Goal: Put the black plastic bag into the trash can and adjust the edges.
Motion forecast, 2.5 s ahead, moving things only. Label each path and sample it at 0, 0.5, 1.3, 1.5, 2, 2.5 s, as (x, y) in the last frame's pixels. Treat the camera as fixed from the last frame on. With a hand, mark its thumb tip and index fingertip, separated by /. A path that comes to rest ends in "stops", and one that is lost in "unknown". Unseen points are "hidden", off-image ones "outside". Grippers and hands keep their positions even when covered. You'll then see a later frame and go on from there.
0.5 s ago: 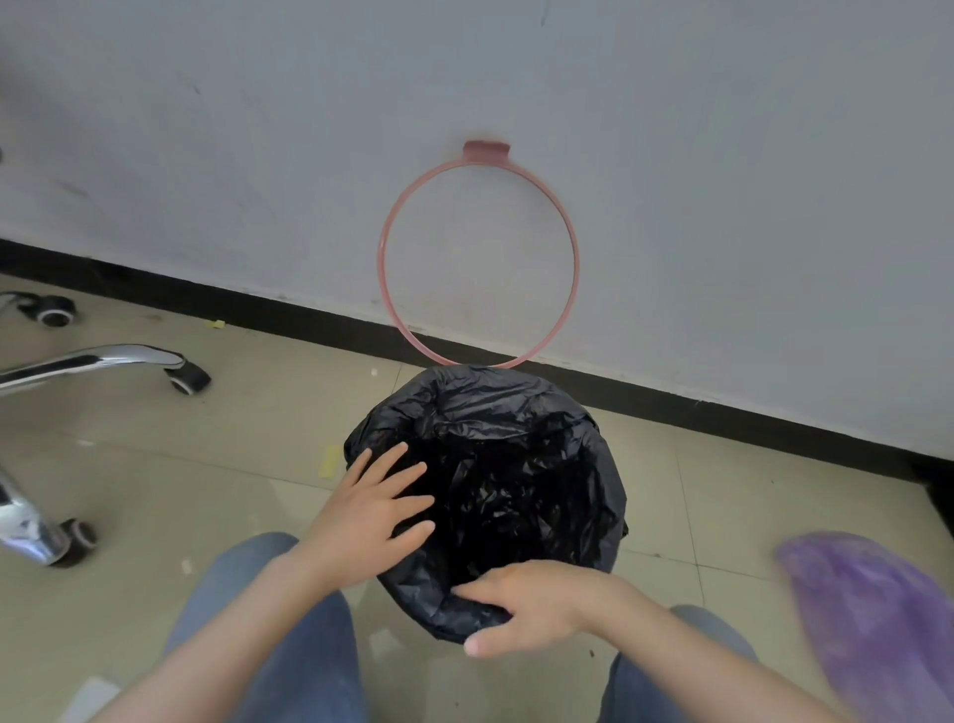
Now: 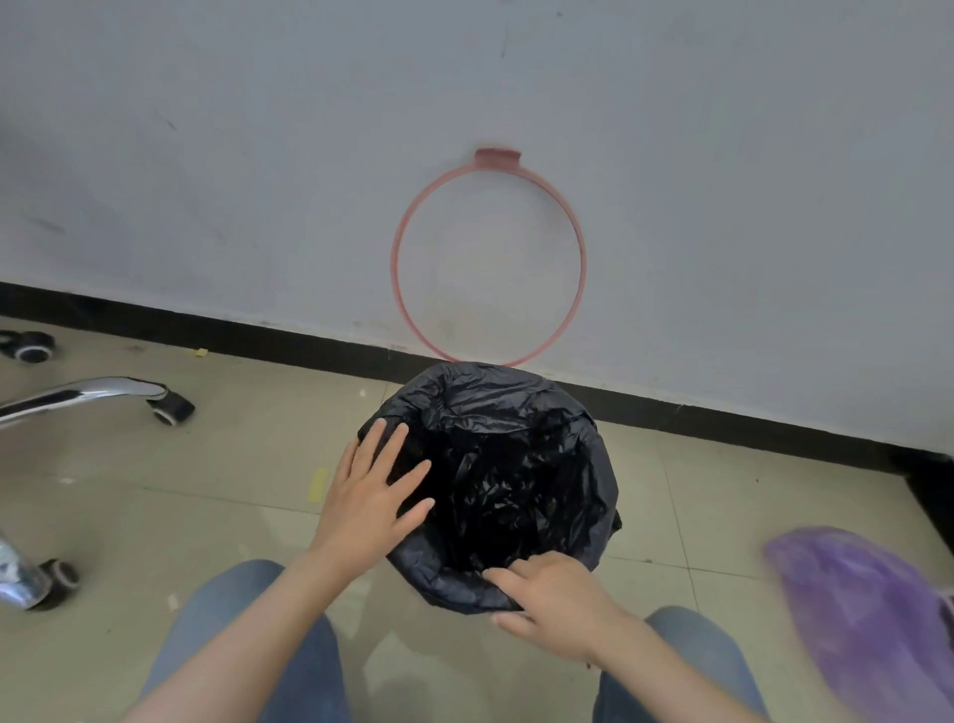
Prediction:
pink plastic trash can ring: (489, 265) (489, 265) (507, 270) (518, 390) (497, 490) (497, 483)
left hand: (435, 483)/(425, 475) (416, 451)/(365, 416) (420, 451)/(375, 416) (416, 448)/(375, 418) (346, 449)/(333, 426) (426, 493)/(401, 449)
right hand: (493, 622)/(480, 561) (547, 376)/(539, 391) (664, 307)/(593, 312) (711, 343)/(619, 356) (504, 618)/(504, 587) (542, 612)/(503, 566)

